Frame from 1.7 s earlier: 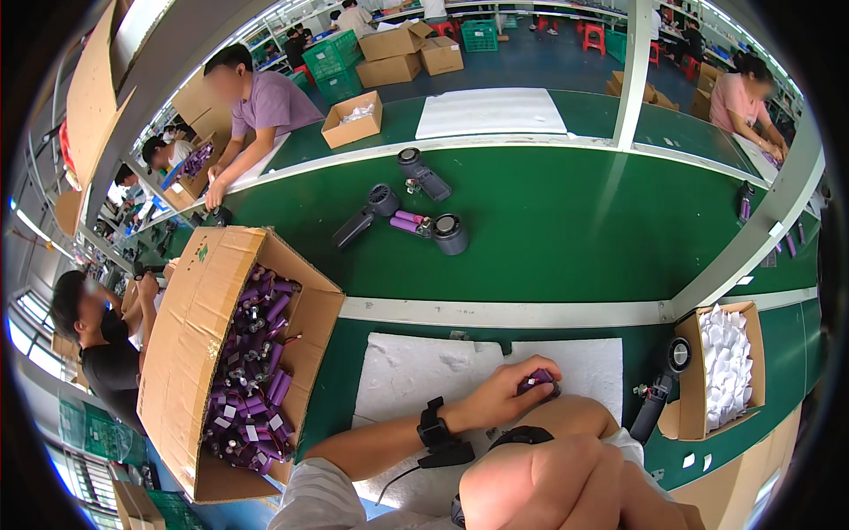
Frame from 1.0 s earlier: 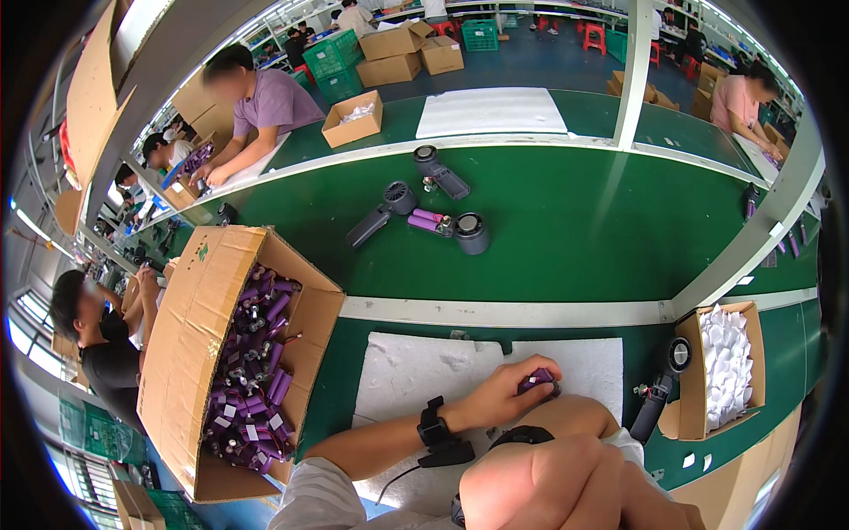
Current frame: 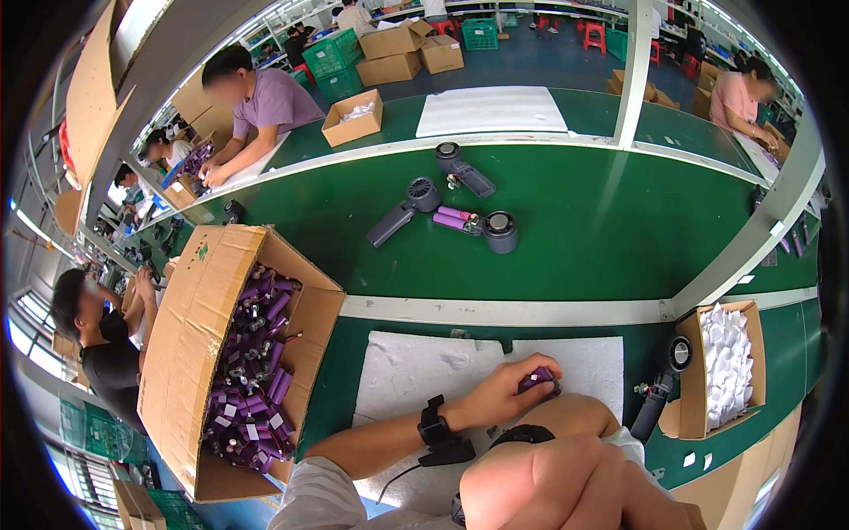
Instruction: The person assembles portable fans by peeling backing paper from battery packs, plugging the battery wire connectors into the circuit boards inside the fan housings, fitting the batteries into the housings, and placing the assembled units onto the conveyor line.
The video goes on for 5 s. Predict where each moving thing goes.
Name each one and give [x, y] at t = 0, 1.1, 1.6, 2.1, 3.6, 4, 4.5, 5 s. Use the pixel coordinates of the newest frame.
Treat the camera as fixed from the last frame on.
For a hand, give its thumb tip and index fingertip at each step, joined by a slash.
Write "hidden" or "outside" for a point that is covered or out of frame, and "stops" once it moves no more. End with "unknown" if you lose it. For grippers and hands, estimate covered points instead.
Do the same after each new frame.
purple battery pack with wire: hidden hidden hidden [538, 380] [550, 350] [535, 392] [501, 353] [582, 376]
black handheld fan housing: [464, 170] [464, 170] [464, 170] [464, 170] [455, 177] [457, 268] [529, 380] [528, 388]

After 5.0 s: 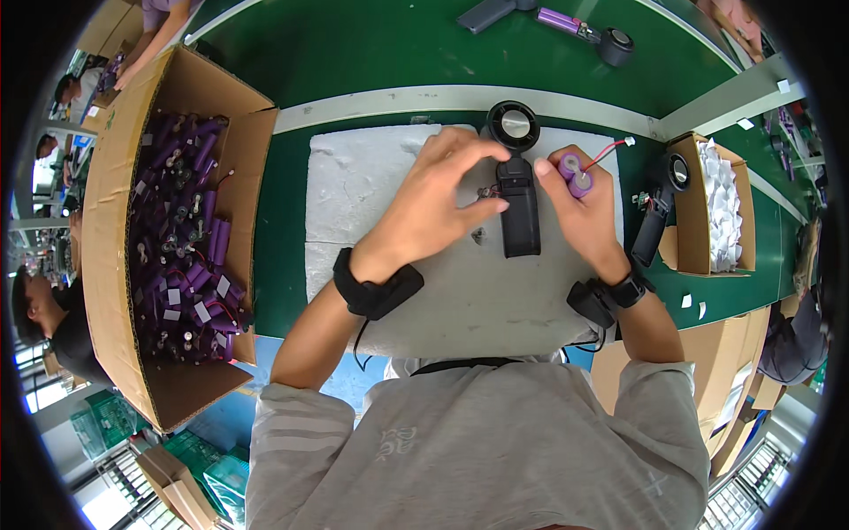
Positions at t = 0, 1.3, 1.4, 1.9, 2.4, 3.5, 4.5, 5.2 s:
purple battery pack with wire: [574, 175] [525, 223] [524, 222] [567, 207] [562, 207] [537, 224] [537, 233] [542, 231]
black handheld fan housing: [516, 180] [510, 182] [510, 181] [508, 185] [507, 195] stops
left hand: [501, 198]/[507, 156] [472, 212]/[493, 199] [480, 212]/[498, 199] [486, 214]/[488, 202] [481, 222]/[484, 210] [483, 210]/[490, 200] [481, 208]/[489, 201] [485, 219]/[501, 183]
right hand: [529, 187]/[541, 170] [515, 213]/[511, 200] [514, 213]/[510, 200] [524, 204]/[533, 192] [534, 196]/[530, 188] [508, 213]/[510, 203] stops

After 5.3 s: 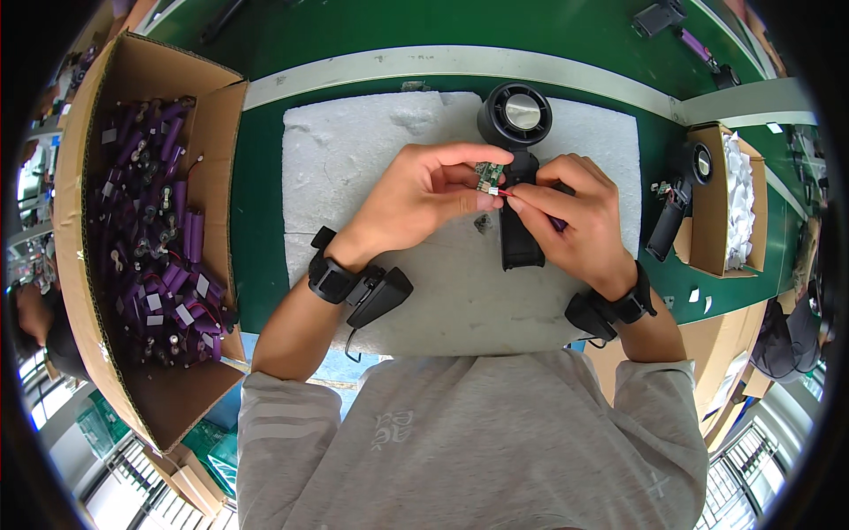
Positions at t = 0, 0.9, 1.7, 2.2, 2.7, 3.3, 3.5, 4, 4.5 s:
left hand: [492, 205]/[511, 163] [490, 198]/[497, 159] [495, 202]/[489, 164] [494, 198]/[490, 161] [493, 202]/[492, 166] [495, 199]/[492, 161] [494, 198]/[493, 162] [487, 199]/[509, 159] [485, 198]/[511, 160]
right hand: [519, 202]/[520, 193] [519, 199]/[518, 191] [521, 195]/[520, 187] [524, 196]/[519, 189] [523, 198]/[519, 190] [525, 196]/[520, 188] [524, 195]/[519, 188] [518, 203]/[520, 196] [515, 193]/[527, 154]

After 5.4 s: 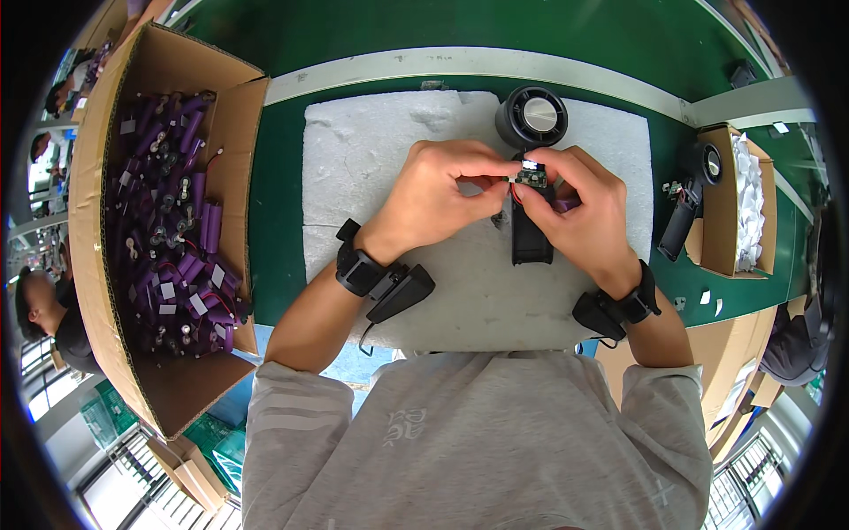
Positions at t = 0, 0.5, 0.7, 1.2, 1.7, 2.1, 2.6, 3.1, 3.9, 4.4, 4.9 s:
purple battery pack with wire: [566, 201] [560, 200] [559, 201] [574, 197] [573, 198] [568, 200] [567, 202] [569, 198] [576, 214] [577, 210] [542, 233]
black handheld fan housing: [532, 176] [529, 175] [528, 176] [529, 175] [529, 175] [529, 174] [529, 174] [538, 173] [519, 153] [524, 154] [516, 152]
left hand: [500, 192]/[517, 169] [500, 194]/[518, 173] [500, 194]/[516, 173] [515, 197]/[522, 154] [512, 201]/[525, 159] [513, 198]/[521, 160] [510, 198]/[518, 162] [507, 181]/[532, 172] [490, 171]/[516, 144] [501, 186]/[520, 152] [504, 180]/[515, 151]
right hand: [524, 185]/[531, 156] [523, 185]/[527, 157] [523, 186]/[526, 158] [536, 176]/[538, 153] [539, 186]/[537, 169] [537, 182]/[536, 164] [539, 185]/[540, 169] [544, 180]/[558, 171] [598, 274]/[538, 173] [604, 261]/[539, 168] [556, 281]/[527, 186]

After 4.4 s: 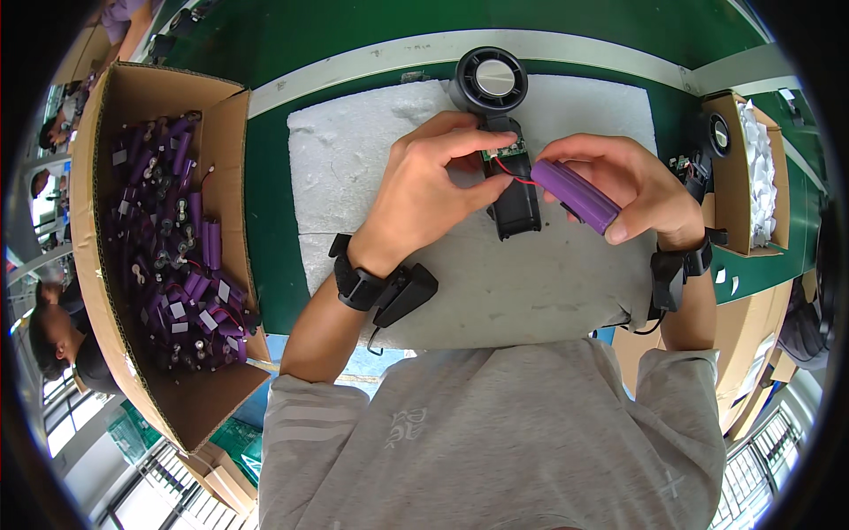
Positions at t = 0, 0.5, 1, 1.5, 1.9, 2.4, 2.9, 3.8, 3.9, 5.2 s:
purple battery pack with wire: [576, 196] [545, 226] [524, 211] [522, 208] [525, 209] [532, 220] [531, 224] [569, 0] stops
black handheld fan housing: [504, 144] [506, 146] [508, 149] [511, 149] [514, 150] [524, 161] [525, 171] outside stops
left hand: [496, 174]/[511, 137] [498, 167]/[506, 137] [492, 163]/[509, 137] [483, 167]/[510, 137] [487, 168]/[511, 138] [495, 196]/[510, 143] [503, 201]/[508, 140] [487, 139]/[466, 73] [473, 123]/[446, 67] [456, 139]/[506, 120]
right hand: [608, 251]/[533, 152] [560, 272]/[521, 173] [534, 240]/[517, 179] [533, 244]/[510, 180] [533, 238]/[534, 212] [527, 242]/[539, 218] [521, 243]/[502, 175] [548, 114]/[547, 60] [542, 149]/[538, 111] [516, 159]/[527, 126]

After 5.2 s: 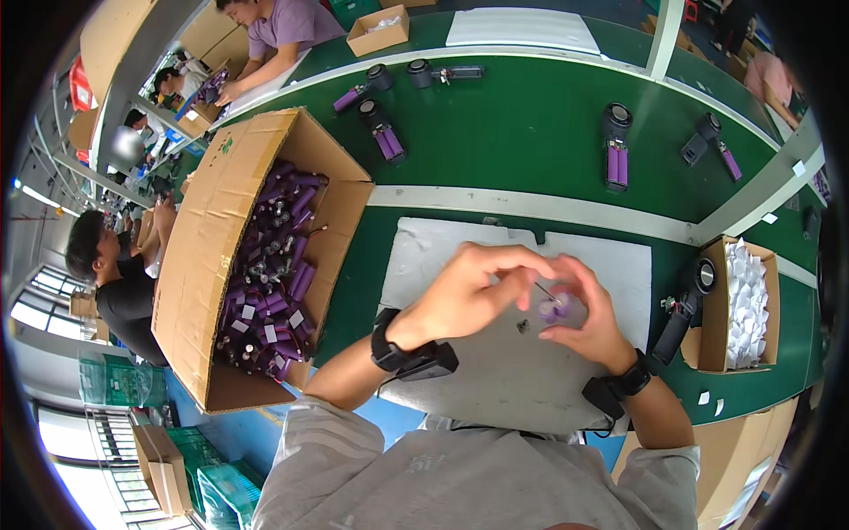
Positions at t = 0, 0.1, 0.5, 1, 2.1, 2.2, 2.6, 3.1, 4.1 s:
purple battery pack with wire: [561, 306] [573, 303] [570, 297] [569, 294] [573, 319] [574, 320] [565, 325] [564, 322] [593, 317]
black handheld fan housing: [443, 73] [443, 73] [447, 74] [478, 100] [566, 296] [568, 296] [565, 294] [563, 291] [559, 288]
left hand: [513, 269]/[543, 263] [557, 262]/[580, 248] [474, 88]/[456, 69] [485, 97]/[481, 98] [537, 315]/[546, 291] [536, 317]/[547, 292] [519, 298]/[540, 296] [530, 307]/[548, 295] [551, 303]/[549, 295]
right hand: [547, 292]/[559, 271] [549, 305]/[558, 286] [547, 297]/[551, 298] [548, 296]/[551, 296] [555, 309]/[564, 298] [556, 310]/[563, 299] [560, 315]/[558, 305] [561, 313]/[559, 304] [568, 303]/[568, 293]

